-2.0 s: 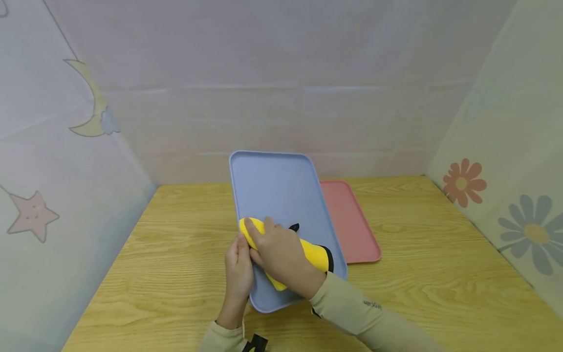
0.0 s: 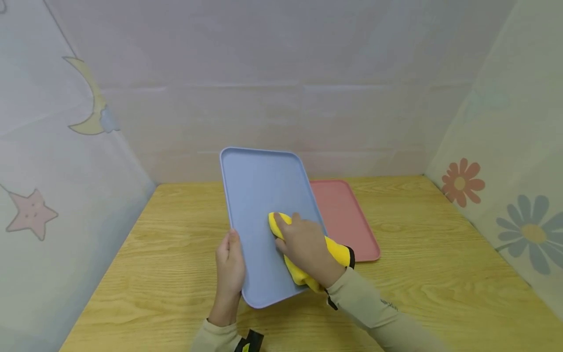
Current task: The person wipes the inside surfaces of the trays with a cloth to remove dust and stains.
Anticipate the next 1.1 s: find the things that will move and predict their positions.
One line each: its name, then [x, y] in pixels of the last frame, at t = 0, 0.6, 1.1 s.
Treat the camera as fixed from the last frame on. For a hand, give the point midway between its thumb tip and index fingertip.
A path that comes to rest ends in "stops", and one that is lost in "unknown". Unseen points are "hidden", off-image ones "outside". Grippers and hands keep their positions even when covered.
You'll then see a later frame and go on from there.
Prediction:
yellow cloth with black trim: [310, 251] [291, 257] [309, 253]
right hand: [282, 227] [250, 245] [272, 237]

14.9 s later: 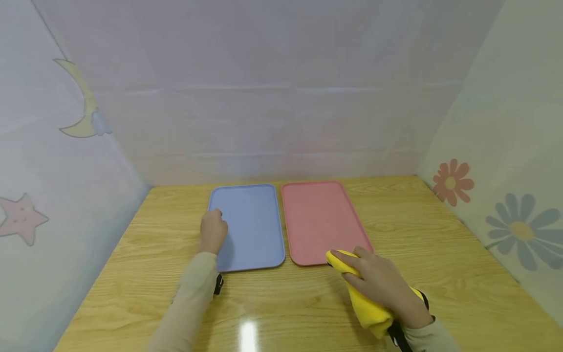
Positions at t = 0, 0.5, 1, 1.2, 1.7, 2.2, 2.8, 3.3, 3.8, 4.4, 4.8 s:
left hand: [226, 222] [271, 219] [287, 225] [288, 224] [291, 225] [297, 226] [299, 226] [296, 219] [291, 215] [289, 214] unknown

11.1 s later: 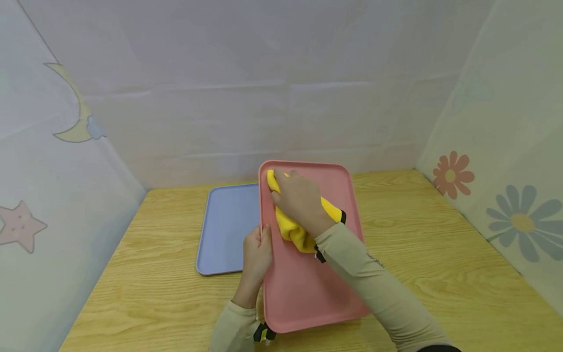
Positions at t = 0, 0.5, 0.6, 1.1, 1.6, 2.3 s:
yellow cloth with black trim: [299, 215] [309, 215] [311, 216] [318, 218] [323, 220] hidden
right hand: [281, 186] [291, 187] [293, 188] [302, 186] [310, 185] unknown

